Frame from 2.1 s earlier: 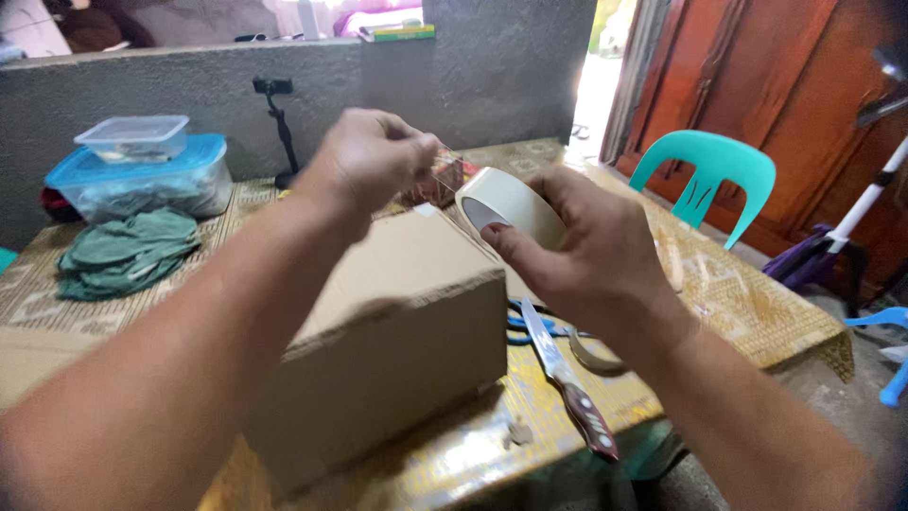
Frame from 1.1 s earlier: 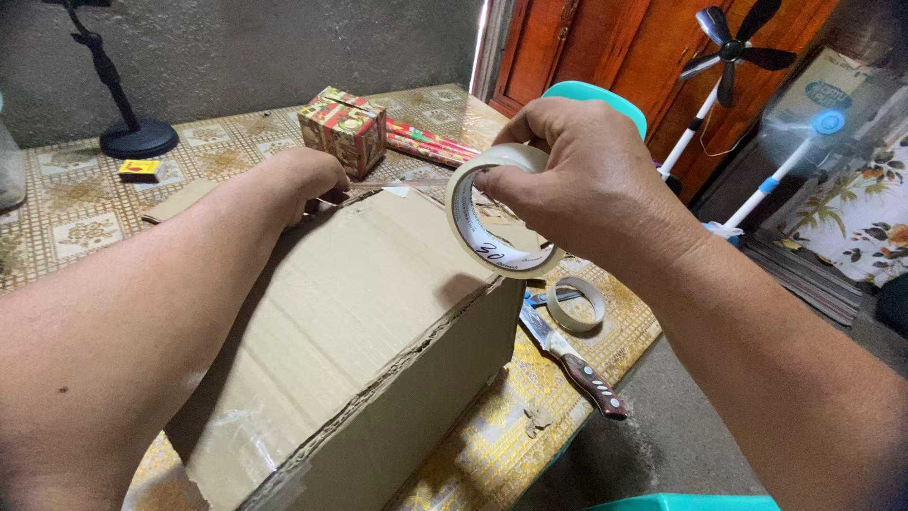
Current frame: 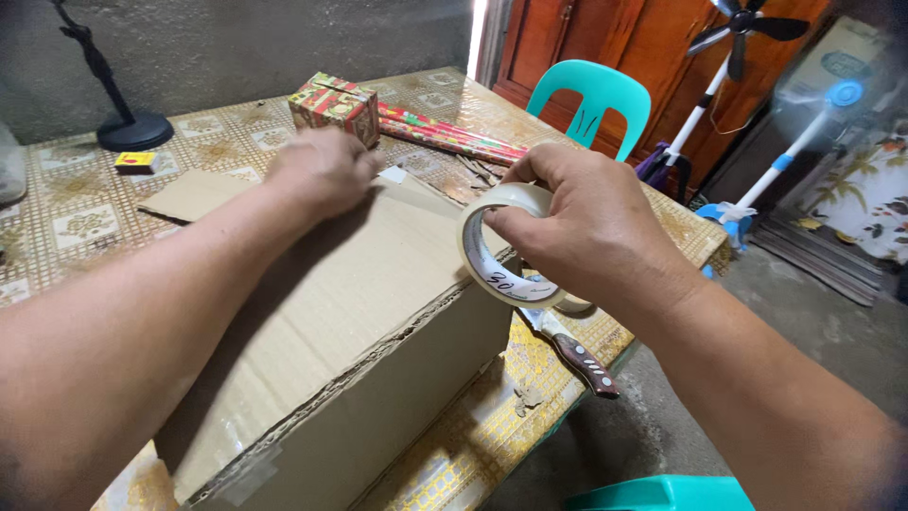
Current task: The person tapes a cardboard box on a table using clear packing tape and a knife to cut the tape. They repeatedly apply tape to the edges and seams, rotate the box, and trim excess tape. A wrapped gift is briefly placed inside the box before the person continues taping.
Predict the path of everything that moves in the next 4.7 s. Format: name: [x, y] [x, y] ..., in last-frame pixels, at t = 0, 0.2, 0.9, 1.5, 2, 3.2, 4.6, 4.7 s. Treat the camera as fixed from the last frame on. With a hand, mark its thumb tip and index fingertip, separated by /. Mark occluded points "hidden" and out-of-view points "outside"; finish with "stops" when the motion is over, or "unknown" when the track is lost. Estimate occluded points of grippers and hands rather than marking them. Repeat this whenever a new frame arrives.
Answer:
cardboard box: [355, 348] [347, 354] [341, 359] [348, 353] [343, 362] [354, 353] [336, 379] [344, 378]
clear packing tape roll: [516, 246] [522, 260] [528, 297] [515, 329] [503, 328] [531, 334] [357, 163] [364, 162]
left hand: [377, 155]/[362, 165] [378, 179]/[355, 193] [377, 178]/[358, 187] [379, 177]/[359, 184] [478, 248]/[457, 184] [234, 479]/[175, 440] [531, 349]/[493, 264] [539, 361]/[503, 275]
right hand: [492, 219]/[513, 189] [500, 233]/[523, 196] [498, 277]/[533, 247] [501, 301]/[521, 285] [493, 306]/[494, 285] [520, 351]/[533, 298] [387, 151]/[355, 159] [392, 150]/[360, 157]

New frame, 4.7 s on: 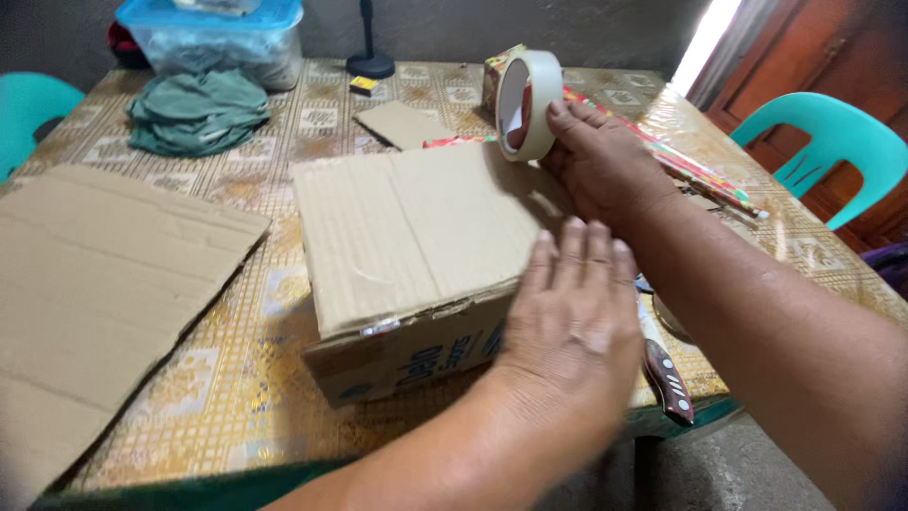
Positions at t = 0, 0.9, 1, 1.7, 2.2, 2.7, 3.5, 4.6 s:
cardboard box: [447, 270] [469, 290] [469, 290] [494, 269] [497, 268] [497, 264] [495, 261] [467, 266]
clear packing tape roll: [528, 106] [535, 133] [539, 128] [571, 121] [559, 120] [559, 120] [559, 120] [563, 112]
left hand: [615, 319]/[611, 232] [302, 315]/[264, 260] [370, 375]/[316, 271] [386, 313]/[339, 247] [392, 315]/[348, 250] [385, 315]/[342, 255] [380, 296]/[363, 241] [573, 280]/[549, 193]
right hand: [555, 104]/[526, 106] [562, 96]/[527, 125] [569, 87]/[534, 113] [565, 108]/[554, 117] [366, 287]/[395, 267] [368, 276]/[394, 216] [378, 253]/[392, 210] [552, 127]/[546, 120]

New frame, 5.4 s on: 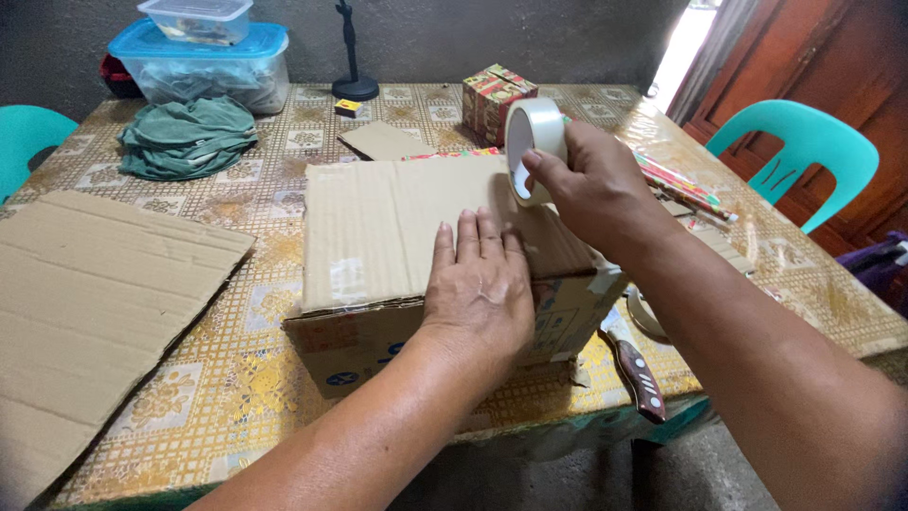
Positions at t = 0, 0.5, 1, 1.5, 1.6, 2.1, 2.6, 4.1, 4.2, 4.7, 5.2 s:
cardboard box: [447, 270] [441, 268] [449, 264] [459, 256] [457, 258] [463, 265] [467, 266] [455, 286] [455, 286] [457, 285] [463, 280]
clear packing tape roll: [536, 150] [585, 234] [600, 342] [589, 343] [591, 341] [597, 346] [598, 341] [536, 135] [533, 134] [597, 236] [630, 337]
left hand: [510, 279]/[501, 223] [517, 278]/[501, 219] [542, 289]/[504, 220] [547, 274]/[563, 239] [560, 278]/[577, 251] [564, 223]/[547, 190] [330, 262]/[251, 221] [570, 324]/[503, 203] [566, 319]/[502, 205] [568, 319]/[508, 206] [563, 318]/[509, 206]
right hand: [526, 154]/[528, 161] [578, 177]/[576, 231] [591, 268]/[590, 329] [589, 286]/[580, 326] [591, 286]/[580, 323] [599, 293]/[585, 331] [603, 283]/[585, 324] [560, 112]/[529, 128] [555, 102]/[527, 125] [596, 155]/[584, 197] [629, 268]/[610, 298]

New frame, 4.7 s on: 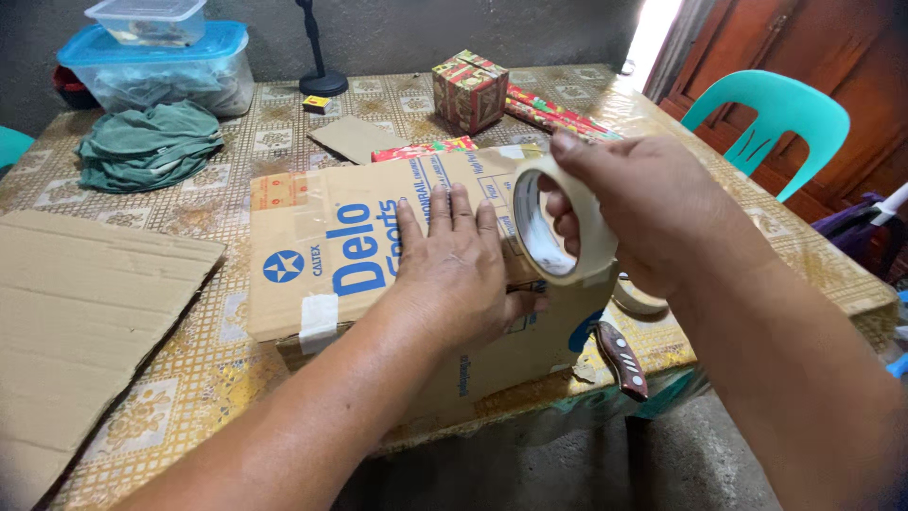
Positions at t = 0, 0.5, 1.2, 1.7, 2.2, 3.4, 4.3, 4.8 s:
cardboard box: [426, 284] [431, 278] [431, 282] [444, 286] [444, 286] [434, 287] [445, 300] [436, 282]
clear packing tape roll: [562, 220] [603, 320] [590, 356] [580, 346] [589, 368] [586, 309] [504, 132] [514, 137]
left hand: [545, 306]/[476, 196] [540, 305]/[478, 197] [514, 331]/[484, 197] [533, 363]/[565, 235] [533, 204]/[492, 155] [367, 357]/[361, 328] [416, 234]/[313, 149] [530, 296]/[464, 186]
right hand: [555, 137]/[547, 181] [599, 249]/[584, 282] [586, 288]/[577, 326] [577, 282]/[567, 317] [585, 302]/[577, 346] [606, 243]/[582, 272] [529, 94]/[507, 101] [534, 87]/[514, 124]

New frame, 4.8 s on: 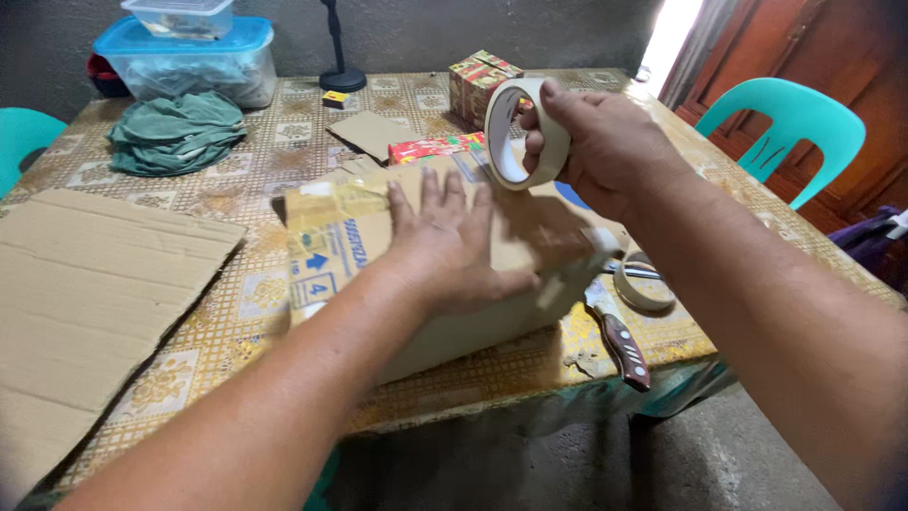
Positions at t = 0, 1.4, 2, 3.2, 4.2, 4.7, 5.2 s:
cardboard box: [447, 263] [429, 247] [433, 235] [475, 238] stops
clear packing tape roll: [526, 133] [562, 320] [556, 309] [563, 317] [545, 285] [534, 316] [534, 334]
knife with brown handle: [610, 326] [610, 326] [610, 326] [623, 230] [572, 230] [557, 245] [612, 291]
left hand: [534, 282]/[477, 177] [558, 248]/[542, 202] [543, 230]/[531, 181] [479, 283]/[451, 227] [556, 306]/[534, 307] [546, 322]/[526, 327] [547, 353]/[531, 347]
right hand: [547, 86]/[527, 121] [557, 266]/[549, 299] [570, 267]/[553, 307] [638, 267]/[638, 236] [592, 246]/[584, 214] [586, 251]/[577, 226] [598, 288]/[605, 297]

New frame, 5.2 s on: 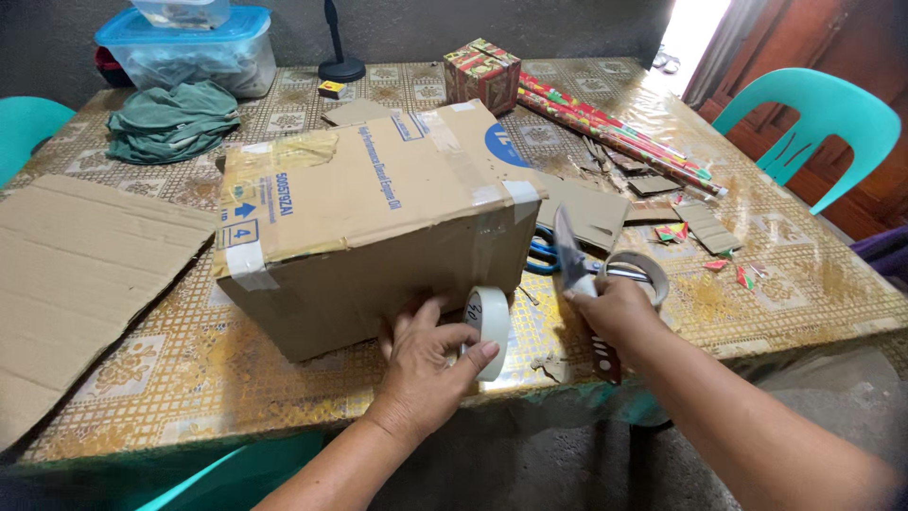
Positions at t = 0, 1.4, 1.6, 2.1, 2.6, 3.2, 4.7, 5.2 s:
cardboard box: [376, 230] [376, 230] [376, 230] [375, 226] [366, 192] [322, 183] [303, 199] [303, 199]
clear packing tape roll: [487, 332] [570, 290] [606, 270] [626, 282] stops
knife with brown handle: [583, 291] [574, 315] stops
large flat cardboard sheet: [78, 284] [78, 284] [78, 284] [78, 284] [78, 284] [78, 284] [78, 284] outside
left hand: [495, 352]/[485, 345] [491, 356]/[478, 310] [408, 316]/[398, 276] [192, 221]/[216, 233] [256, 262]/[294, 268] [204, 103]/[218, 37] [147, 231]/[199, 218] outside
right hand: [570, 288]/[580, 297] [565, 305]/[567, 306] [595, 289]/[606, 274] [547, 221]/[532, 249] [495, 76]/[456, 99] [450, 96]/[431, 61] [544, 137]/[492, 144] [392, 335]/[391, 332]

